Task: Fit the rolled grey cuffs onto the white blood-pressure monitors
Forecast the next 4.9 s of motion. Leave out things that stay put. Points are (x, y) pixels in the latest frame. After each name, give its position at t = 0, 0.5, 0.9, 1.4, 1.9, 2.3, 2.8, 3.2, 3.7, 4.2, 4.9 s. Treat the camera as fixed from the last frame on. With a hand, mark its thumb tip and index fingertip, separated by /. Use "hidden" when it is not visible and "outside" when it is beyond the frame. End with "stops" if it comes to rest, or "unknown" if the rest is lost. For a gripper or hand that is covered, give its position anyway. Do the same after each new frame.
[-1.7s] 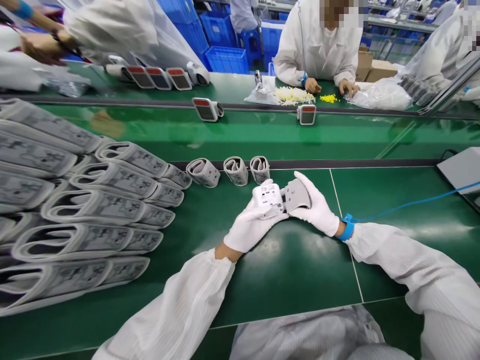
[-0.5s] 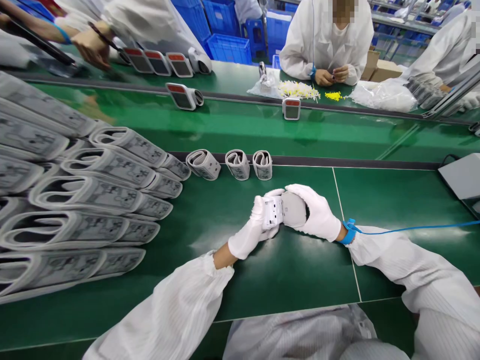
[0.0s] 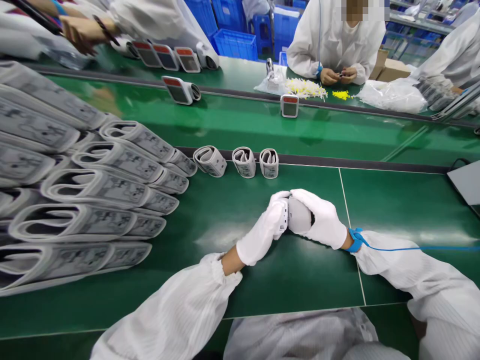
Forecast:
white blood-pressure monitor: (283, 215) (290, 208) (294, 204) (277, 194) (286, 201) (288, 189) (293, 185) (329, 99) (323, 84) stops
rolled grey cuff: (299, 215) (299, 219) (307, 207) (288, 214) (289, 225) (293, 211) (305, 196) (329, 108) (322, 95) stops
rolled grey cuff: (269, 163) (269, 163) (269, 163) (269, 163) (269, 163) (269, 163) (269, 163) (269, 163) (269, 163) (290, 179) (299, 201)
right hand: (292, 223)/(291, 195) (294, 221)/(288, 200) (290, 223)/(296, 187) (302, 206)/(296, 192) (296, 217)/(292, 202) (300, 206)/(296, 202) (294, 209)/(299, 174) (322, 116)/(337, 108) (291, 121)/(308, 93) (292, 190)/(299, 188) (304, 215)/(323, 216)

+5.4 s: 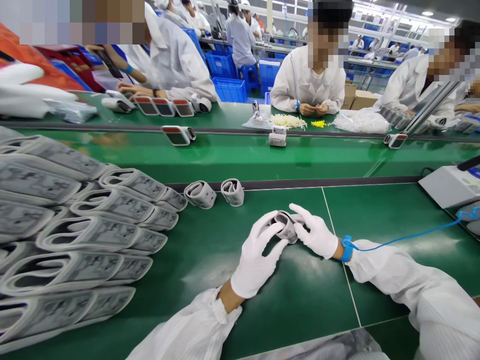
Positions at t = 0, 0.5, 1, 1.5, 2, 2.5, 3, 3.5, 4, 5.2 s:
rolled grey cuff: (285, 227) (283, 230) (278, 227) (276, 226) (269, 220) (279, 226) (282, 230) (281, 229) (281, 229) (277, 227)
left hand: (283, 239)/(284, 226) (286, 236)/(280, 215) (281, 233)/(274, 214) (277, 233)/(270, 212) (273, 227)/(258, 207) (279, 234)/(270, 211) (284, 237)/(276, 215) (283, 236)/(275, 217) (283, 236)/(276, 217) (273, 235)/(274, 213)
right hand: (296, 225)/(289, 205) (293, 236)/(287, 213) (288, 236)/(296, 200) (293, 224)/(291, 196) (305, 224)/(296, 200) (295, 242)/(298, 199) (296, 241)/(293, 202) (299, 237)/(299, 198) (299, 236)/(299, 197) (303, 224)/(296, 205)

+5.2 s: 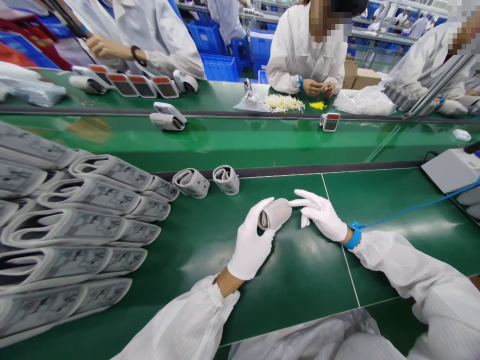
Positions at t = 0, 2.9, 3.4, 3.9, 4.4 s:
rolled grey cuff: (275, 215) (275, 227) (259, 218) (237, 218) (281, 235)
left hand: (272, 223)/(271, 200) (274, 220)/(279, 215) (259, 211)/(266, 199) (246, 218)/(252, 199) (274, 231)/(281, 221)

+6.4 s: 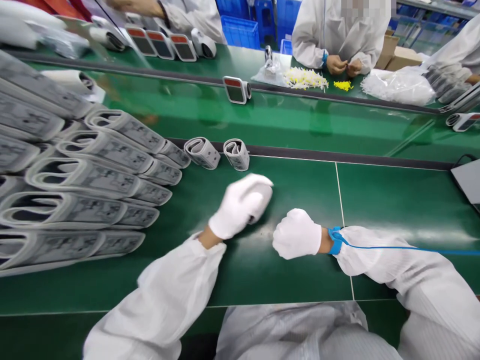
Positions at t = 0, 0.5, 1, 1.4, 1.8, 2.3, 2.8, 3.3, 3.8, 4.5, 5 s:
rolled grey cuff: (258, 201) (250, 193) (276, 217) (280, 217) (269, 211) (276, 219) (278, 223) (275, 222) (255, 204) (261, 218) (264, 220)
left hand: (265, 195)/(273, 189) (247, 179)/(261, 178) (279, 208)/(288, 202) (282, 213)/(292, 204) (281, 213)/(291, 204) (281, 211)/(289, 206) (276, 206)/(283, 202) (279, 208)/(284, 210) (274, 201)/(279, 194) (274, 208)/(281, 203) (271, 207)/(285, 207)

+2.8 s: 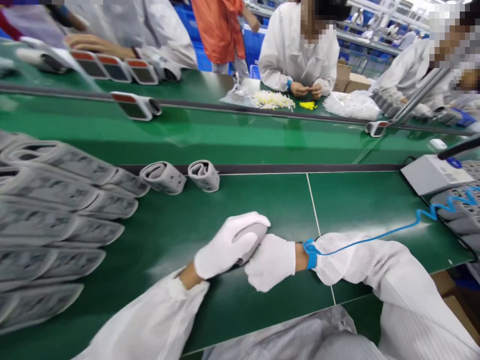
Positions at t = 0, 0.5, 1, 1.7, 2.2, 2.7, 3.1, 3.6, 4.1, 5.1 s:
rolled grey cuff: (251, 241) (248, 241) (224, 225) (232, 238) (235, 241) (253, 246) (243, 240) (239, 240) (235, 240) (244, 244)
left hand: (246, 224)/(256, 219) (250, 226)/(258, 226) (244, 219)/(252, 211) (245, 226)/(254, 220) (240, 225)/(258, 223) (251, 233)/(259, 229) (248, 228)/(257, 224) (252, 225)/(257, 226) (253, 229)/(258, 228) (245, 231)/(254, 227)
right hand: (249, 270)/(262, 269) (251, 263)/(265, 261) (246, 271)/(263, 265) (249, 276)/(265, 269) (252, 277)/(267, 271) (255, 273)/(269, 272) (255, 276)/(270, 272) (250, 280)/(269, 271) (245, 281)/(267, 269) (257, 274)/(267, 270)

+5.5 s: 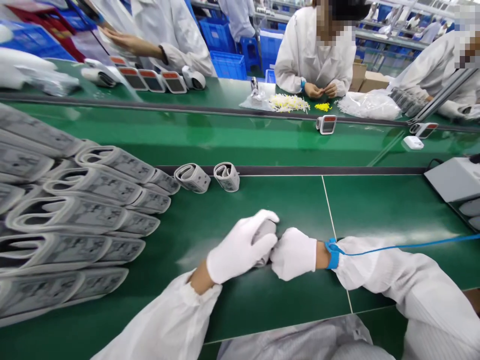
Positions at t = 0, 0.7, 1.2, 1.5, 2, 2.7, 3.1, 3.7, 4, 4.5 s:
rolled grey cuff: (264, 241) (246, 236) (263, 248) (264, 245) (244, 235) (238, 233) (233, 236) (254, 241) (268, 247) hidden
left hand: (262, 231)/(269, 222) (263, 238)/(270, 221) (264, 241)/(272, 228) (263, 230)/(272, 224) (257, 214)/(269, 222) (240, 208)/(264, 218) (239, 213)/(263, 218) (255, 222)/(266, 222) (264, 230)/(272, 230) unknown
right hand: (275, 261)/(282, 262) (274, 268)/(281, 268) (270, 270)/(281, 268) (269, 278)/(281, 273) (266, 281)/(282, 279) (272, 278)/(279, 269) (266, 274)/(282, 273) (272, 269)/(284, 265) (272, 262)/(283, 261) (278, 252)/(283, 257)

